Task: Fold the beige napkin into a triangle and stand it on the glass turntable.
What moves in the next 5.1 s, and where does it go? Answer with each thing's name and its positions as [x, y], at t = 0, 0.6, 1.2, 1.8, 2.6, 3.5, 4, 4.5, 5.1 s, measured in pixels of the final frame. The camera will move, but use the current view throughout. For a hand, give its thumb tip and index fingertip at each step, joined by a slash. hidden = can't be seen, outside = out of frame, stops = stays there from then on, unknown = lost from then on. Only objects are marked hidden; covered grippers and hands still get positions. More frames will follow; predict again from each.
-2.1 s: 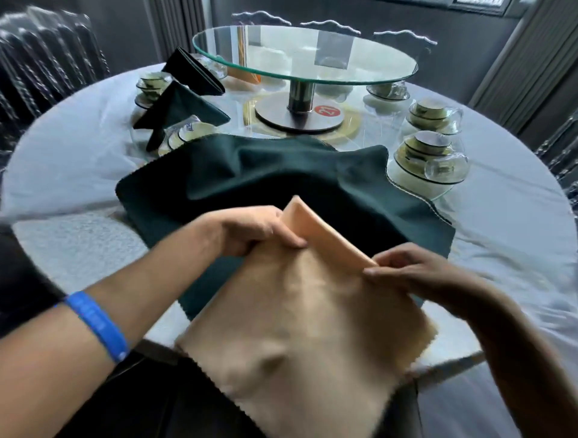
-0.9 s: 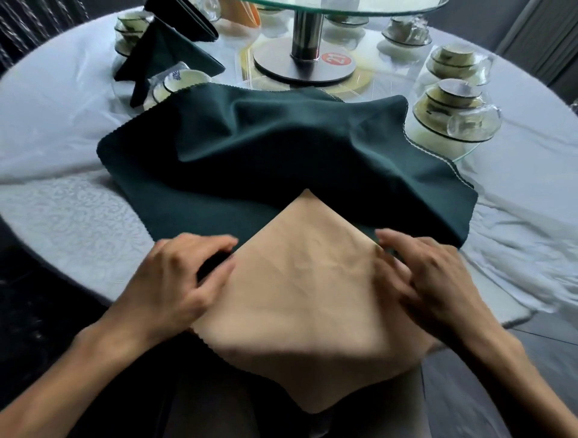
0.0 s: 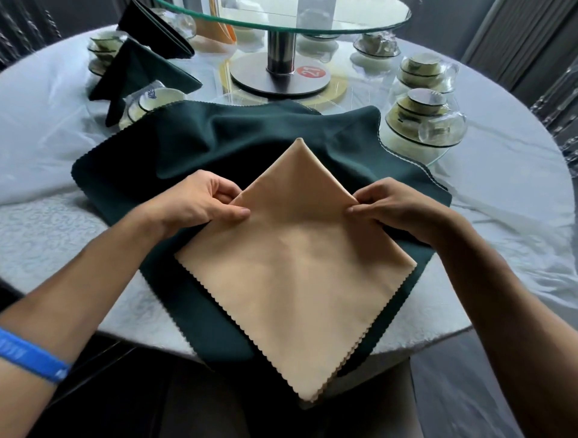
beige napkin: [298, 266] [301, 307] [304, 308] [303, 304] [298, 286] [304, 291] [306, 294] [310, 301] [295, 279]
left hand: [248, 217]/[250, 212] [222, 261]/[236, 260] [212, 288]/[227, 279] [274, 251]/[259, 251] [312, 355]/[300, 297] [263, 297]/[269, 247] [278, 274]/[315, 265] [276, 272]/[319, 273] [289, 256]/[299, 241]
right hand: [347, 215]/[346, 221] [369, 284]/[356, 279] [379, 295]/[357, 292] [305, 241]/[321, 251] [312, 298]/[308, 258] [288, 350]/[293, 308] [289, 349]/[294, 307] [288, 353]/[294, 306] [318, 258]/[315, 254]

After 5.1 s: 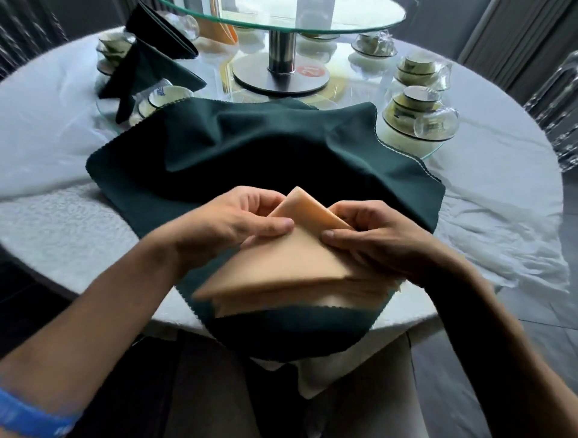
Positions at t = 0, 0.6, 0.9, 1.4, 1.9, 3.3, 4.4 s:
beige napkin: [298, 257] [301, 255] [300, 253] [304, 252] [305, 251] [354, 260] [314, 225]
left hand: [293, 236]/[302, 224] [262, 282]/[258, 270] [256, 281]/[255, 272] [249, 279]/[264, 257] [250, 285]/[260, 268] [277, 253]/[278, 226] [301, 227]/[302, 217]
right hand: [320, 238]/[316, 235] [365, 273]/[360, 251] [351, 285]/[354, 256] [361, 280]/[358, 283] [374, 271]/[374, 277] [287, 231]/[290, 208] [336, 231]/[327, 225]

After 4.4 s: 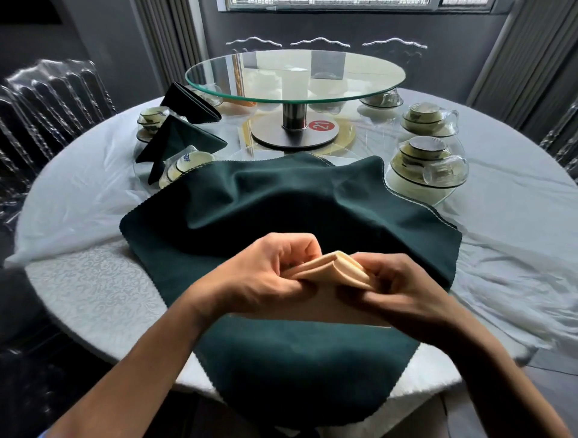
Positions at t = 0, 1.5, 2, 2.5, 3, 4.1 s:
beige napkin: hidden [367, 145] [246, 205] [190, 183] [213, 157] [232, 161]
dark green napkin: [294, 226] [279, 267] [286, 316] [270, 302] stops
pile of beige and green napkins: hidden [258, 157] [96, 299] stops
left hand: [308, 290]/[309, 281] [245, 193]/[265, 157] [232, 311]/[252, 291] [246, 230]/[234, 209] [249, 200]/[246, 211] [237, 210]/[240, 198]
right hand: [342, 293]/[334, 286] [404, 213]/[395, 200] [350, 192]/[346, 187] [257, 169]/[251, 170] [253, 185]/[253, 183] [257, 210]/[266, 213]

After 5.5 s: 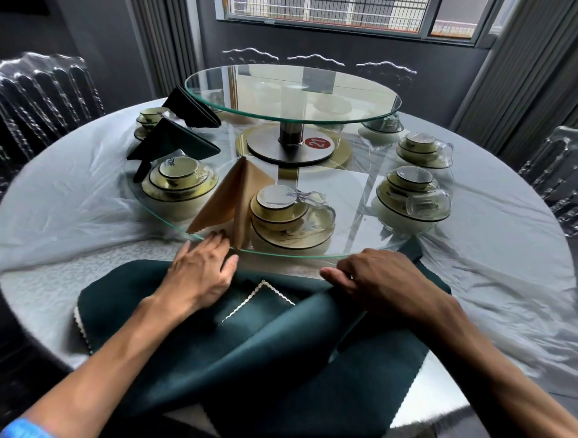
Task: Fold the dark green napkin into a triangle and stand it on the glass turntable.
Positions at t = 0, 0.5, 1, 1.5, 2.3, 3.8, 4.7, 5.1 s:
dark green napkin: [284, 339] [281, 355] [287, 356] [284, 357] [307, 265] [295, 317] [302, 312] [303, 319]
pile of beige and green napkins: [79, 323] [79, 323] [79, 323] [79, 323] [445, 232] [222, 227] stops
left hand: [234, 252]/[226, 232] [227, 249]/[225, 232] [248, 254]/[242, 230] [250, 384]/[234, 310] [273, 134]/[264, 114] [264, 357]/[235, 384] [246, 397]/[251, 397] [254, 363]/[258, 332]
right hand: [322, 267]/[358, 281] [347, 294]/[380, 301] [352, 314]/[357, 304] [382, 352]/[376, 345] [392, 161]/[379, 131] [405, 372]/[440, 381] [378, 396]/[377, 403] [362, 352]/[347, 312]

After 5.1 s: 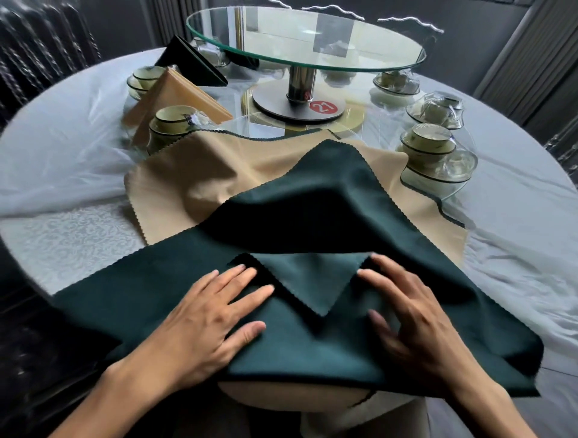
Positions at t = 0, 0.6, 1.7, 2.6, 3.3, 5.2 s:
dark green napkin: [312, 280] [309, 272] [306, 258] [297, 248] [317, 248] hidden
left hand: [260, 318]/[264, 290] [280, 300]/[273, 275] [281, 339]/[285, 295] [294, 315]/[289, 284] [300, 323]/[299, 284] unknown
right hand: [370, 314]/[357, 274] [356, 215]/[356, 209] [353, 163]/[362, 173] [352, 137]/[359, 131] [375, 323]/[382, 284] unknown

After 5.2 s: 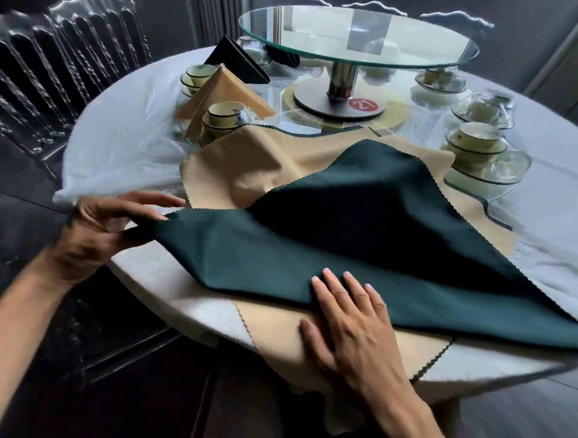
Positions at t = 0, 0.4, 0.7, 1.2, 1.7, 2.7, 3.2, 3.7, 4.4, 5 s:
dark green napkin: hidden [366, 247] [362, 248] [359, 243] [361, 243] [358, 272] [375, 272] [377, 267] stops

